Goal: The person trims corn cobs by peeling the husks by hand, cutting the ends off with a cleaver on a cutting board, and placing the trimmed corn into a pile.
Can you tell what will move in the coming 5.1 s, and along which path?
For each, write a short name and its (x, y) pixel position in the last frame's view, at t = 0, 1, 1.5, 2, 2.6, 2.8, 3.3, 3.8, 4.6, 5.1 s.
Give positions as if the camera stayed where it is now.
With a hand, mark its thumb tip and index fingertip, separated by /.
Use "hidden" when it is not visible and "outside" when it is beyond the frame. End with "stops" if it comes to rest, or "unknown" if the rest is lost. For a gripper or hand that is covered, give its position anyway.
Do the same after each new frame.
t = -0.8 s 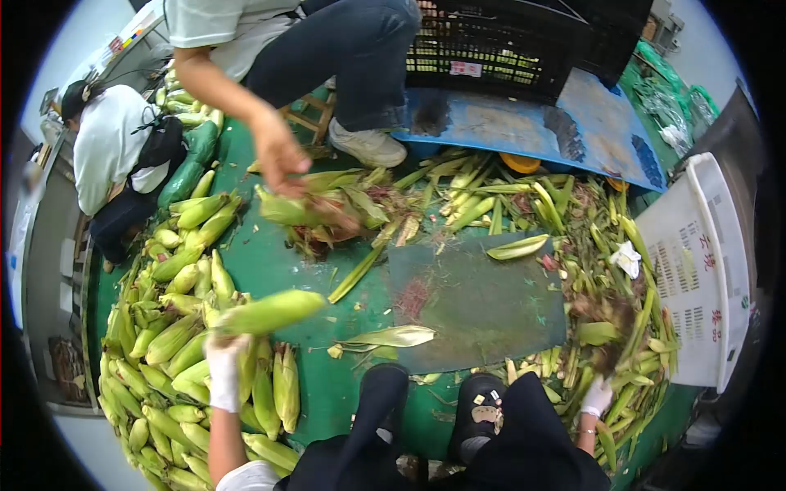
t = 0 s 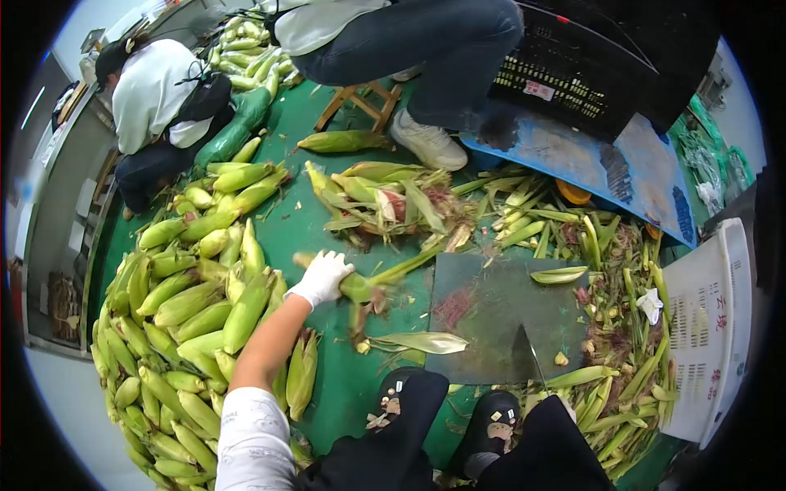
steel cleaver: (527, 356) (518, 289) (534, 313) (520, 316) (558, 341) (551, 335) stops
green corn cob: (341, 280) (464, 310) (465, 305) (464, 297) (454, 322) (456, 333) (389, 331) (381, 344) (130, 252) (170, 231)
left hand: (342, 287)/(353, 265) (481, 323)/(473, 302) (484, 299)/(473, 272) (446, 297)/(443, 288) (441, 340)/(447, 319) (450, 349)/(464, 334) (373, 350)/(371, 345) (367, 333)/(362, 330) (142, 254)/(142, 252) (308, 243)/(295, 247)
right hand: (540, 399)/(546, 402) (527, 337)/(534, 342) (534, 349)/(534, 358) (525, 347)/(523, 357) (537, 385)/(554, 375) (491, 359)/(506, 329) (592, 391)/(609, 374) (414, 351)/(417, 332) (583, 408)/(592, 395) (532, 382)/(550, 374)

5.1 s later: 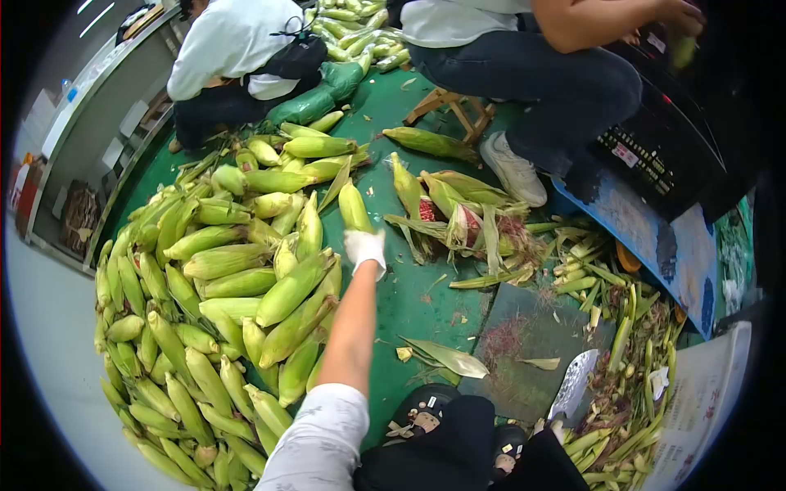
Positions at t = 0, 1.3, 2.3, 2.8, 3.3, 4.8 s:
steel cleaver: (574, 388) (612, 356) (551, 388) (573, 370) stops
green corn cob: (356, 214) (533, 357) (520, 380) (534, 373) (538, 369) (548, 392)
left hand: (376, 235)/(360, 235) (540, 418)/(552, 390) (534, 375)/(524, 383) (525, 367)/(552, 366) (537, 390)/(534, 360) (544, 362)/(555, 368)
right hand: (543, 425)/(561, 421) (593, 397)/(589, 405) (553, 410)/(554, 414) (555, 408)/(574, 401) (537, 396)/(559, 383) (575, 397)/(579, 394)

